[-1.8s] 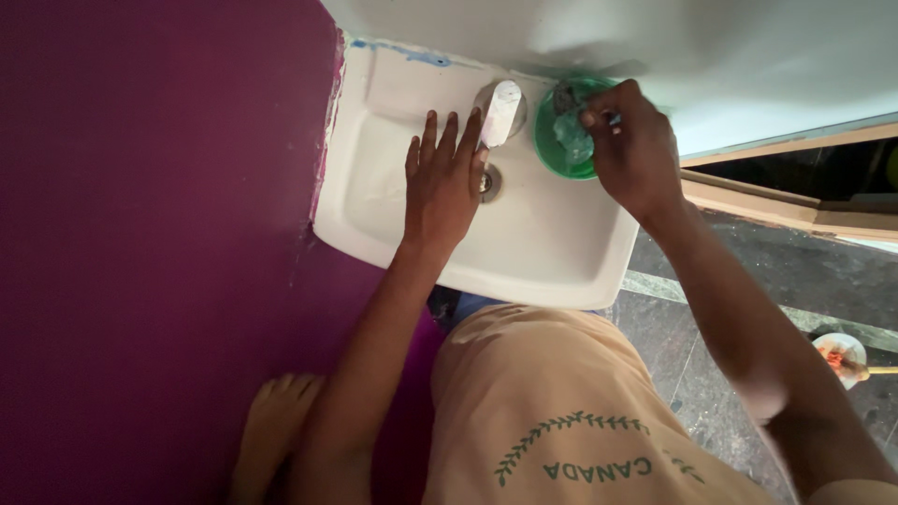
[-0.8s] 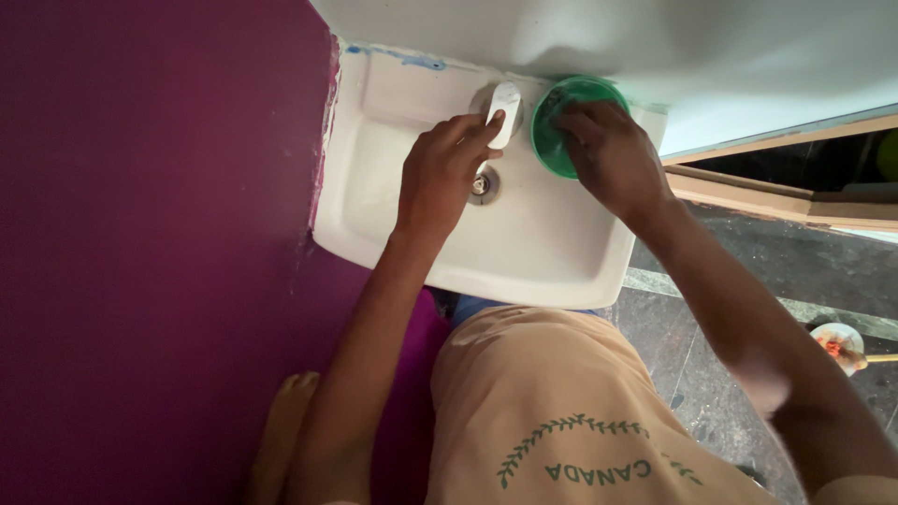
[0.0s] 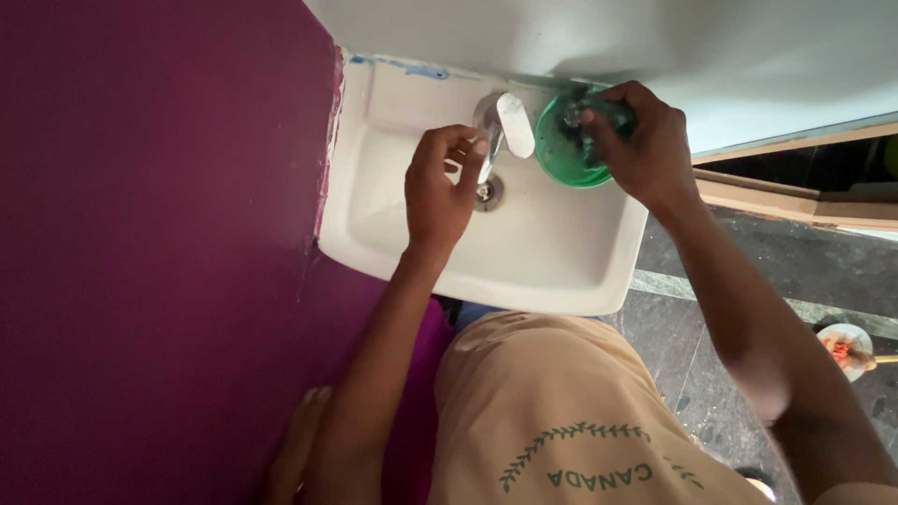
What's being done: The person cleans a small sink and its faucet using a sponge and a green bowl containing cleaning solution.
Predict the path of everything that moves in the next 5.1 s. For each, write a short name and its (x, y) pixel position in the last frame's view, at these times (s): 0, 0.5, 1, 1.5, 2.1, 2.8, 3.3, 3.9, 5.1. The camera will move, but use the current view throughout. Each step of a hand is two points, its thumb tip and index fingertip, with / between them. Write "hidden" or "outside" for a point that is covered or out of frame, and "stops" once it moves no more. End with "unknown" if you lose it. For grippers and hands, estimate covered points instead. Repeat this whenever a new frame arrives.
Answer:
dark green scouring sponge: (600, 121) (550, 179) (547, 192) (466, 209) (431, 188) (488, 204) (496, 210) (503, 217) (455, 199)
green plastic bowl with scrubbers: (582, 136) (582, 136) (582, 136) (582, 136) (582, 136) (582, 136) (594, 134) (485, 119) (399, 103)
chrome faucet lever: (515, 125) (515, 125) (515, 125) (515, 125) (511, 128) (488, 132) stops
left hand: (484, 145)/(473, 135) (475, 180)/(488, 175) (480, 182)/(482, 163) (446, 169)/(455, 161) (514, 139)/(482, 105) (468, 127)/(475, 117) (578, 196)/(588, 165) (468, 201)/(488, 183) (430, 167)/(422, 137)
right hand: (586, 115)/(605, 105) (539, 167)/(558, 154) (543, 183)/(536, 170) (452, 175)/(454, 185) (457, 204)/(461, 163) (489, 191)/(488, 177) (532, 212)/(536, 202) (512, 191)/(508, 191) (464, 182)/(456, 176)

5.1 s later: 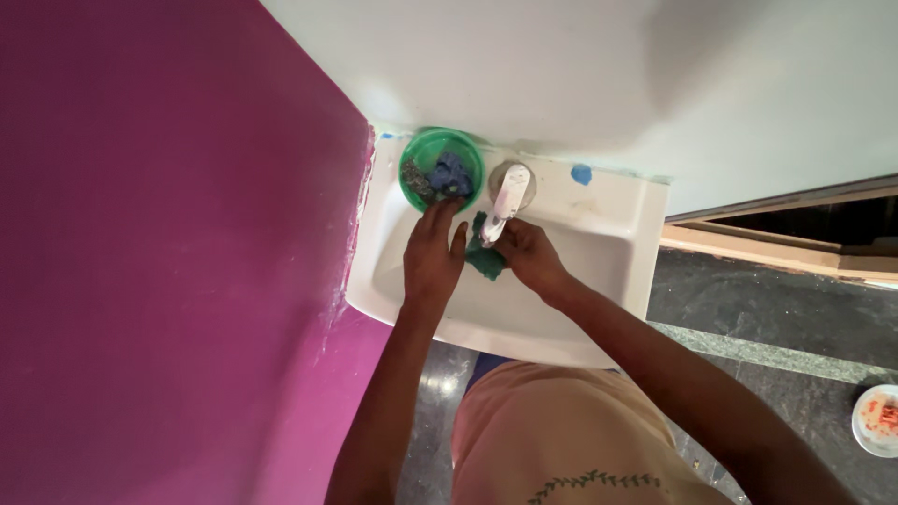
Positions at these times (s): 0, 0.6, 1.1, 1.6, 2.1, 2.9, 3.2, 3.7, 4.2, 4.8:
dark green scouring sponge: (484, 254) (489, 257) (501, 264) (504, 261) (507, 258) (584, 210) (570, 197) (561, 197) (552, 186) (552, 189)
chrome faucet lever: (511, 192) (511, 192) (519, 190) (530, 193) (520, 192) (524, 197) (517, 192) (510, 190) stops
left hand: (463, 226)/(458, 199) (453, 222)/(451, 203) (522, 202)/(506, 204) (535, 205)/(529, 215) (491, 245)/(489, 229) (535, 212)/(525, 181) (513, 213)/(504, 189) (467, 225)/(473, 220) (471, 238)/(474, 226) (475, 245)/(475, 229)
right hand: (493, 239)/(486, 233) (498, 237)/(489, 232) (507, 236)/(494, 223) (492, 250)/(488, 242) (507, 224)/(498, 231) (593, 234)/(580, 212) (573, 229)/(558, 199) (572, 232)/(546, 203) (555, 216)/(540, 182) (539, 227)/(537, 194)

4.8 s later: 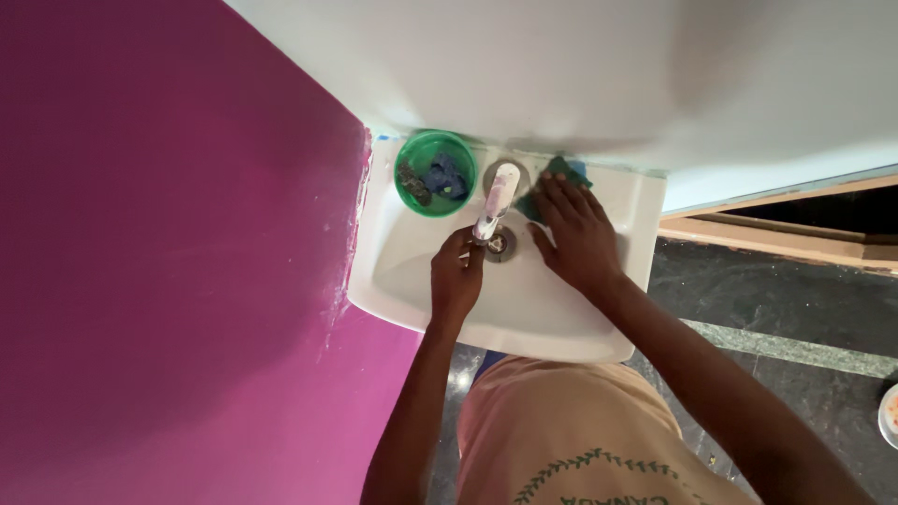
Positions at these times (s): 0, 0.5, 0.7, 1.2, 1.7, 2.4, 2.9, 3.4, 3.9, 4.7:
dark green scouring sponge: (554, 188) (598, 207) (624, 190) (568, 182) (557, 193) (619, 196) (686, 216) (629, 207) (644, 195) (454, 242)
green plastic bowl with scrubbers: (435, 173) (435, 173) (435, 173) (435, 173) (446, 176) (455, 280) (623, 227) (636, 208) (632, 207) (630, 204)
left hand: (479, 244)/(479, 229) (475, 244)/(476, 229) (478, 244)/(478, 230) (460, 231)/(460, 230) (444, 208)/(444, 210) (425, 304)/(434, 297) (584, 245)/(569, 228) (610, 232)/(587, 208) (607, 226)/(587, 206) (453, 247)/(446, 240)
right hand: (541, 226)/(539, 193) (602, 225)/(588, 206) (614, 220)/(608, 190) (566, 217)/(551, 181) (559, 222)/(544, 192) (612, 221)/(599, 200) (705, 204)/(702, 190) (648, 200)/(641, 184) (658, 190)/(663, 176) (528, 248)/(514, 227)

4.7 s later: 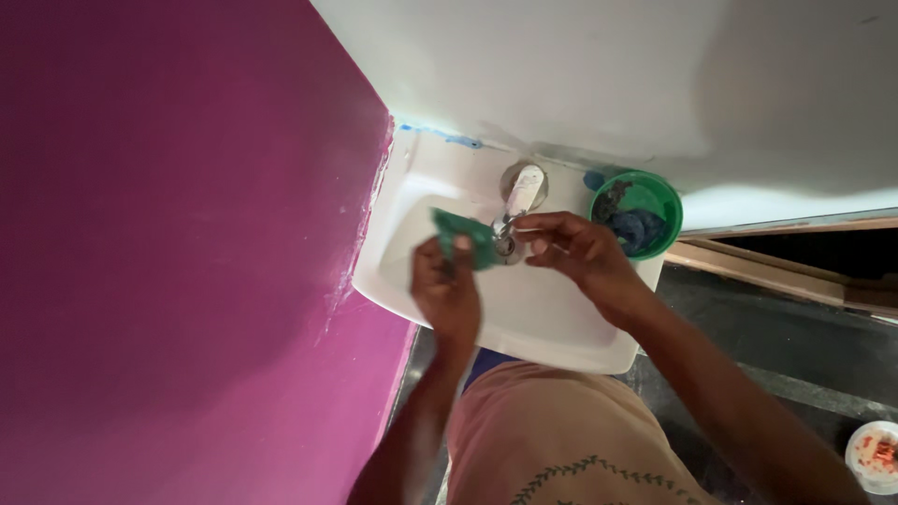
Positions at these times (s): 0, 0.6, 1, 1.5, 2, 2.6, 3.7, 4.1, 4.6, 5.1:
dark green scouring sponge: (464, 238) (474, 171) (448, 150) (431, 167) (428, 151) (479, 168) (483, 164) (484, 185) (487, 192) (503, 189)
left hand: (464, 243)/(456, 236) (487, 203)/(478, 169) (477, 186)/(450, 149) (466, 202)/(428, 164) (456, 187)/(426, 151) (496, 201)/(482, 162) (484, 210)/(479, 164) (469, 204)/(469, 188) (473, 213)/(474, 191) (487, 203)/(491, 188)
right hand: (538, 249)/(525, 228) (557, 231)/(549, 229) (535, 242)/(534, 226) (535, 233)/(534, 216) (548, 228)/(543, 212) (547, 225)/(546, 213) (539, 212)/(549, 199) (513, 201)/(530, 179) (548, 213)/(553, 202) (553, 243)/(552, 242)

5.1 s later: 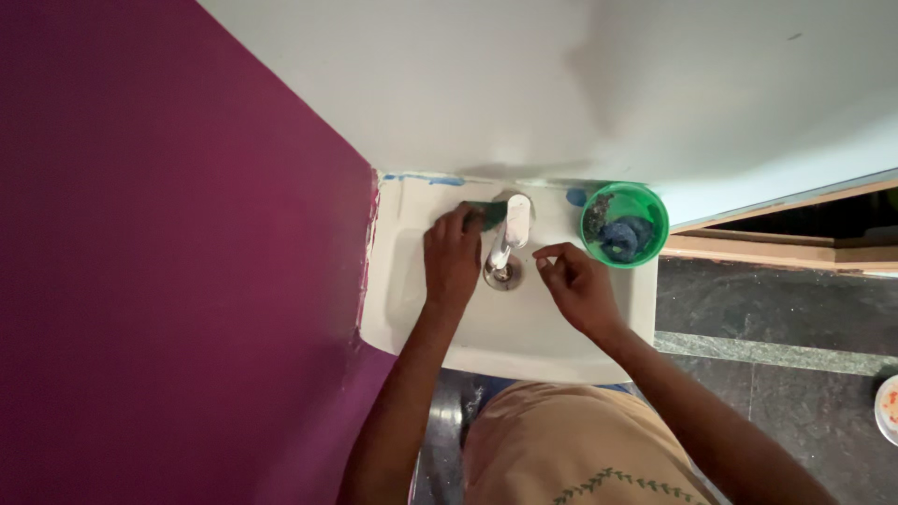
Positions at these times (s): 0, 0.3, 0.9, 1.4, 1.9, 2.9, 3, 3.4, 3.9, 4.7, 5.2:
dark green scouring sponge: (484, 215) (450, 215) (445, 246) (486, 266) (530, 288) (515, 277) (519, 273) (519, 288) (527, 289) (523, 278) (525, 275)
left hand: (470, 231)/(472, 216) (440, 232)/(438, 217) (454, 245)/(459, 246) (511, 258)/(517, 255) (498, 270)/(495, 267) (483, 268)/(482, 262) (482, 270)/(482, 262) (488, 270)/(482, 264) (492, 267)/(485, 263) (496, 272)/(489, 264) (500, 272)/(495, 264)
right hand: (540, 263)/(540, 261) (541, 271)/(539, 267) (537, 268)/(532, 265) (524, 276)/(514, 255) (543, 315)/(520, 297) (516, 315)/(490, 282) (521, 306)/(495, 279) (528, 316)/(511, 297) (532, 318)/(516, 295) (528, 309)/(500, 284) (532, 305)/(505, 285)

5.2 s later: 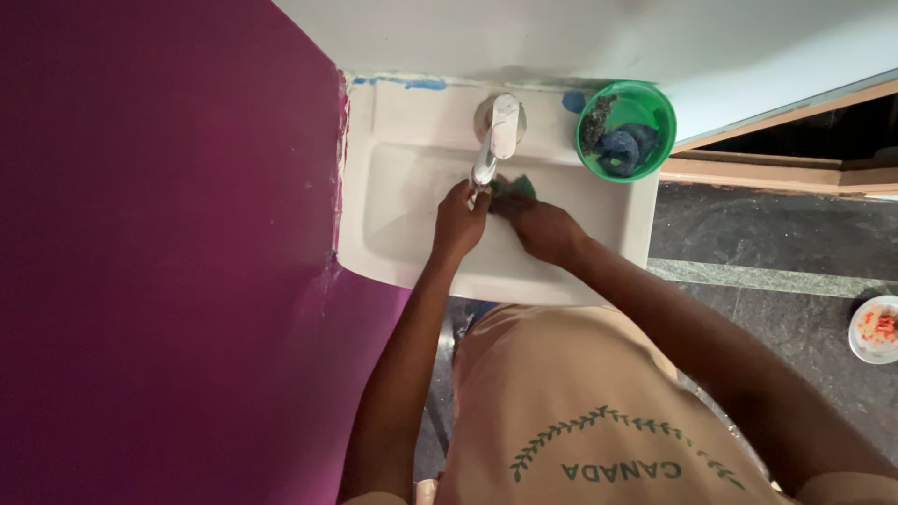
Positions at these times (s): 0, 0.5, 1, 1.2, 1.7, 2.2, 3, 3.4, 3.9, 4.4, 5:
dark green scouring sponge: (514, 194) (505, 209) (618, 136) (612, 120) (608, 110) (542, 110) (525, 136) (470, 161) (429, 113) (444, 115) (435, 117)
left hand: (488, 190)/(481, 182) (485, 187)/(481, 181) (506, 173)/(510, 168) (500, 165)/(499, 169) (483, 176)/(474, 152) (485, 184)/(463, 144) (481, 183)/(468, 150) (471, 185)/(463, 165) (433, 136)/(431, 111) (456, 153)/(462, 126) (448, 147)/(452, 119)
right hand: (521, 226)/(493, 205) (526, 231)/(504, 218) (620, 147)/(619, 117) (634, 118)/(623, 100) (619, 106)/(614, 82) (542, 138)/(518, 130) (536, 168)/(510, 151) (481, 181)/(475, 169) (494, 187)/(488, 175) (504, 174)/(498, 176) (504, 176)/(497, 174)

